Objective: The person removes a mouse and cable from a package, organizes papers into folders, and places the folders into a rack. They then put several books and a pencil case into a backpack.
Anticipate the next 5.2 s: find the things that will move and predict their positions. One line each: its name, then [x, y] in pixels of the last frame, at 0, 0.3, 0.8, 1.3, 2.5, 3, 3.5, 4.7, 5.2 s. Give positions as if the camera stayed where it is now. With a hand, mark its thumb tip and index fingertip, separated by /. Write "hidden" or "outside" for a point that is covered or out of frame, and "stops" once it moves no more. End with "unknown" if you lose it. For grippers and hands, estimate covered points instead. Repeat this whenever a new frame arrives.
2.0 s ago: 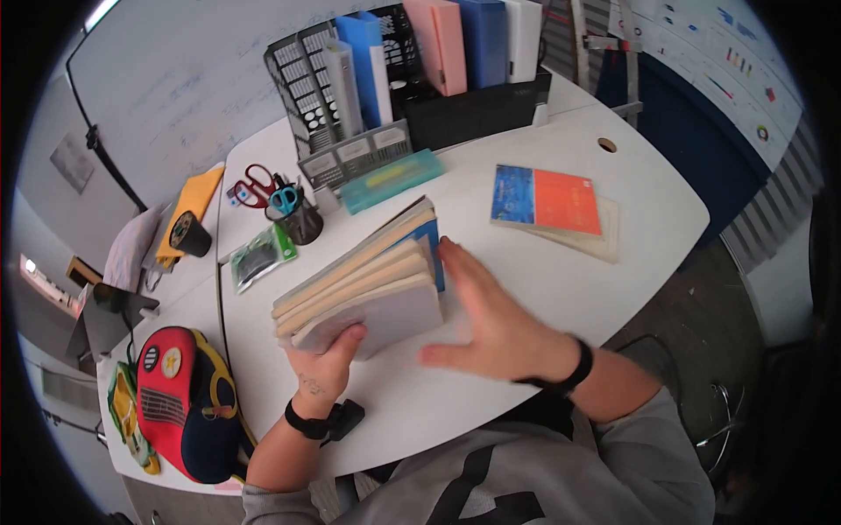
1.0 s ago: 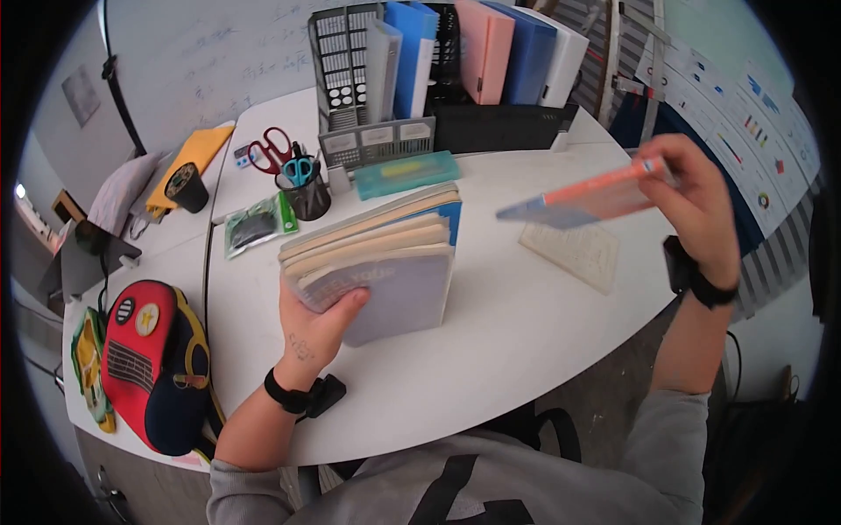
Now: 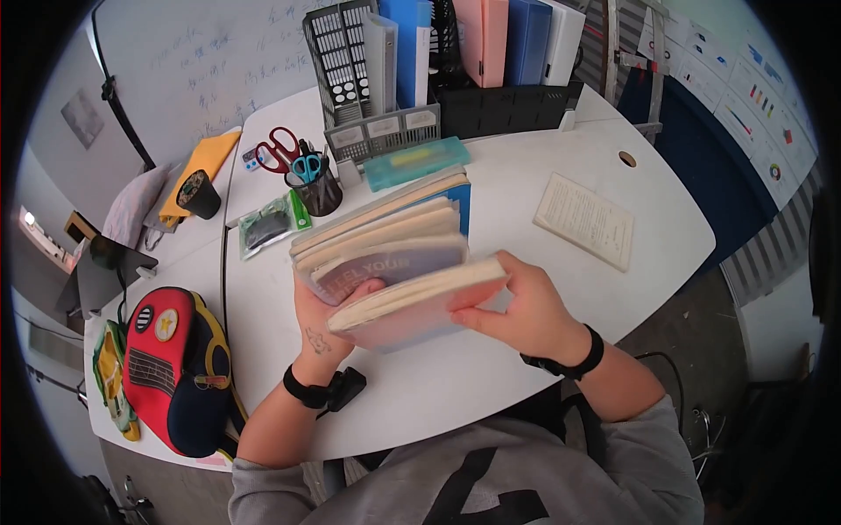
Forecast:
stack of books: [384, 243] [386, 250] [377, 276] [396, 260] [399, 265] [402, 266] [397, 256] [399, 259] [423, 285]
orange and blue book: [418, 308] [510, 324] [521, 229] [399, 249] hidden hidden hidden hidden hidden
coverless cream book: [583, 220] [583, 220] [583, 220] [583, 220] [594, 222] [484, 359] [438, 310] [413, 296] [432, 335]
left hand: [375, 282]/[339, 240] [376, 284]/[344, 242] [358, 317]/[346, 265] [384, 314]/[359, 251] [382, 309]/[344, 257] [391, 303]/[345, 248] [392, 299]/[341, 245] [390, 294]/[347, 244] [402, 343]/[367, 278]
right hand: [460, 320]/[465, 281] [538, 330]/[522, 305] [554, 248]/[543, 229] [467, 232]/[407, 242] [635, 230]/[625, 217] [545, 351]/[522, 345] [467, 323]/[521, 213] [473, 317]/[521, 237] [470, 335]/[497, 221]

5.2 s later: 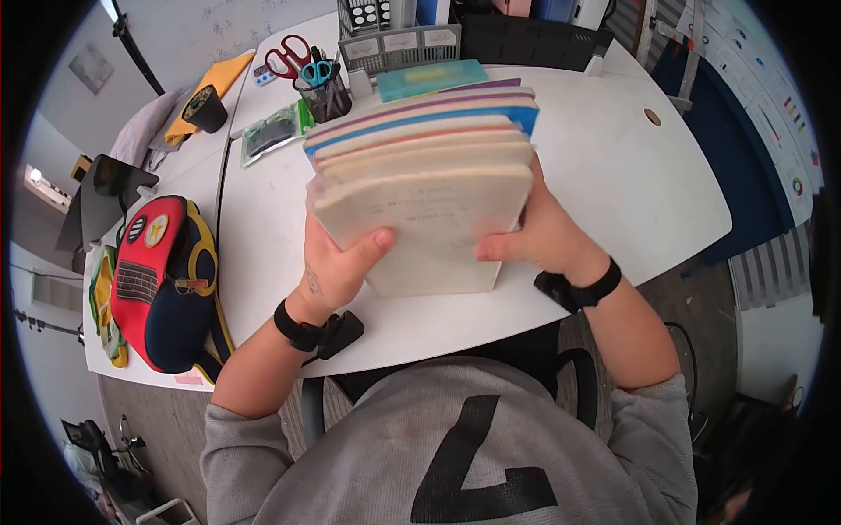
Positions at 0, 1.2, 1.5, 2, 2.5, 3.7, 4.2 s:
stack of books: [423, 177] [399, 162] [401, 162] [399, 141] [372, 125] stops
coverless cream book: [427, 230] [404, 198] [409, 194] [408, 176] [382, 155] stops
left hand: [392, 236]/[363, 166] [386, 205]/[371, 148] [393, 203]/[375, 146] [389, 176]/[361, 120] [362, 151]/[329, 114] [363, 162]/[347, 131] [365, 170]/[356, 140]
right hand: [471, 240]/[511, 128] [423, 233]/[457, 152] [454, 195]/[516, 120] [434, 180]/[444, 115] [404, 158]/[414, 96] [418, 183]/[447, 104] [411, 183]/[441, 105]

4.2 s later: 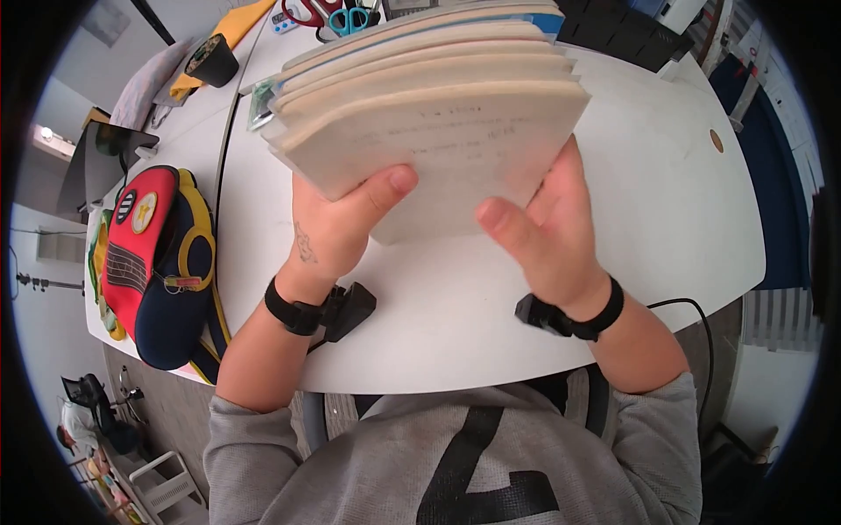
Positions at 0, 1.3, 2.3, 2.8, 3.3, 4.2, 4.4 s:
stack of books: [423, 115] [428, 180] [411, 193] [329, 250] [254, 205] [336, 247] [353, 258]
coverless cream book: [434, 157] [438, 182] [438, 188] [343, 245] [251, 197] [344, 241] [361, 254]
red, navy and yellow backpack: [158, 266] [158, 266] [175, 243] [160, 271] [151, 266] [173, 277] [176, 284]
left hand: [409, 176]/[397, 123] [381, 140]/[381, 128] [102, 231]/[105, 257] [143, 315]/[134, 293] [148, 314]/[132, 278] [68, 350]/[63, 308] [79, 370]/[72, 325]
right hand: [481, 215]/[525, 93] [483, 198]/[467, 133] [482, 193]/[438, 169] [374, 214]/[352, 218] [251, 167]/[263, 173] [370, 210]/[357, 210] [384, 239]/[371, 212]

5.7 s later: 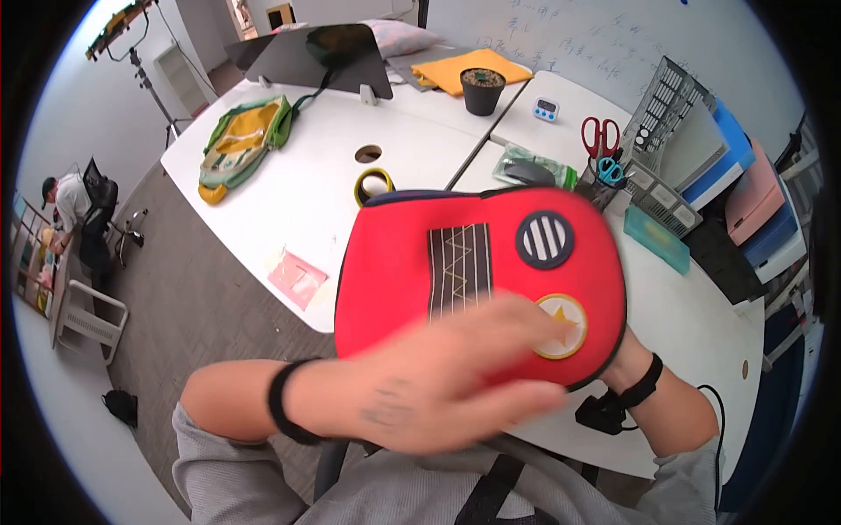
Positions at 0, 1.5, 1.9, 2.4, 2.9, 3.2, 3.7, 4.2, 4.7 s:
red, navy and yellow backpack: [480, 282] [502, 294] [507, 304] [604, 335] [595, 335] [579, 331] [559, 330] [535, 320] [538, 313]
left hand: [540, 398]/[572, 327] [451, 396]/[474, 344] [455, 375]/[458, 362] [554, 390]/[565, 388] [463, 299]/[475, 297] [462, 376]/[499, 357] [481, 428]/[508, 414] [488, 438]/[503, 404] [465, 422]/[487, 413]
right hand: [574, 288]/[542, 290] [482, 402]/[506, 396] [507, 429]/[520, 433] [560, 468]/[576, 477] [582, 457]/[592, 459] [559, 443]/[577, 448] [581, 454]/[596, 454] [598, 400]/[614, 398] [616, 307]/[635, 305]

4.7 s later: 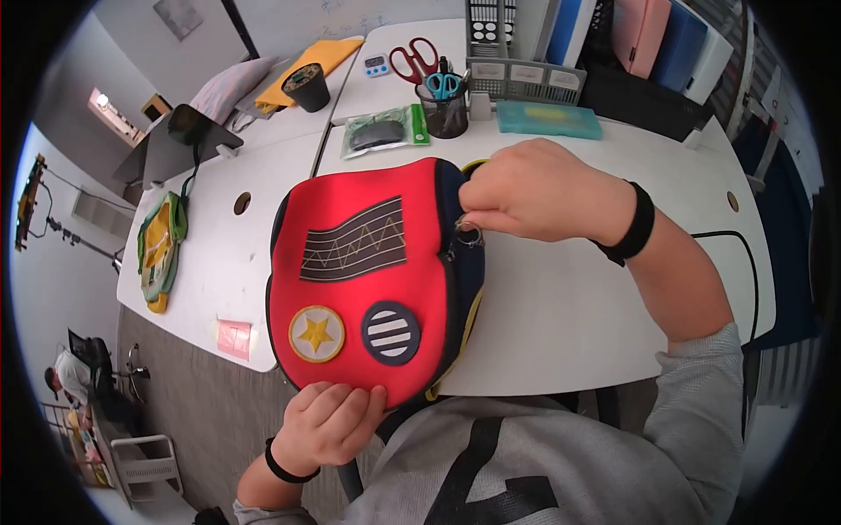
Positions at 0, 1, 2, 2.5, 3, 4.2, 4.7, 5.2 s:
red, navy and yellow backpack: [374, 278] [363, 289] [362, 323] [368, 328] [409, 309] [429, 289] [426, 271] [470, 266]
left hand: [376, 405]/[381, 391] [324, 356]/[330, 336] [350, 443]/[373, 417] [309, 367]/[271, 318] [403, 458]/[396, 405] [365, 205]/[361, 205] [496, 366]/[544, 346] [523, 164]/[537, 159]
right hand: [474, 224]/[502, 210] [414, 369]/[413, 367] [442, 383]/[439, 370] [487, 246]/[436, 249] [477, 197]/[455, 203] [579, 283]/[569, 272] [524, 394]/[528, 388] [558, 336]/[561, 329]

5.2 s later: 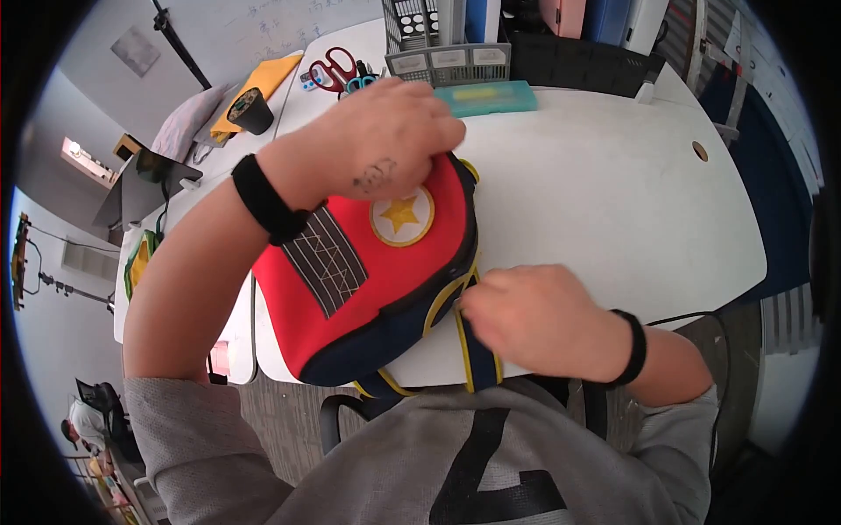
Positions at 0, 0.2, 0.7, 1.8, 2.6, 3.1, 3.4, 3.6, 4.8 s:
red, navy and yellow backpack: [374, 262] [362, 255] [323, 252] [335, 257] [344, 257] [322, 259] [318, 264] [312, 274] [313, 266]
teal pencil case: [486, 98] [486, 98] [482, 99] [491, 125] [503, 169] [445, 176] [448, 216] [461, 216] [422, 242]
left hand: [417, 153]/[431, 145] [370, 134]/[397, 122] [195, 294]/[187, 295] [286, 304]/[265, 296] [254, 308]/[254, 297] [255, 305]/[254, 291] [269, 298]/[265, 286] [264, 301]/[259, 291] [256, 311]/[248, 304]
right hand: [483, 321]/[486, 313] [407, 367]/[408, 360] [530, 86]/[532, 83] [497, 135]/[511, 110] [515, 192]/[506, 137] [443, 183]/[437, 136] [377, 228]/[425, 190] [401, 223]/[437, 196] [443, 289]/[449, 224]

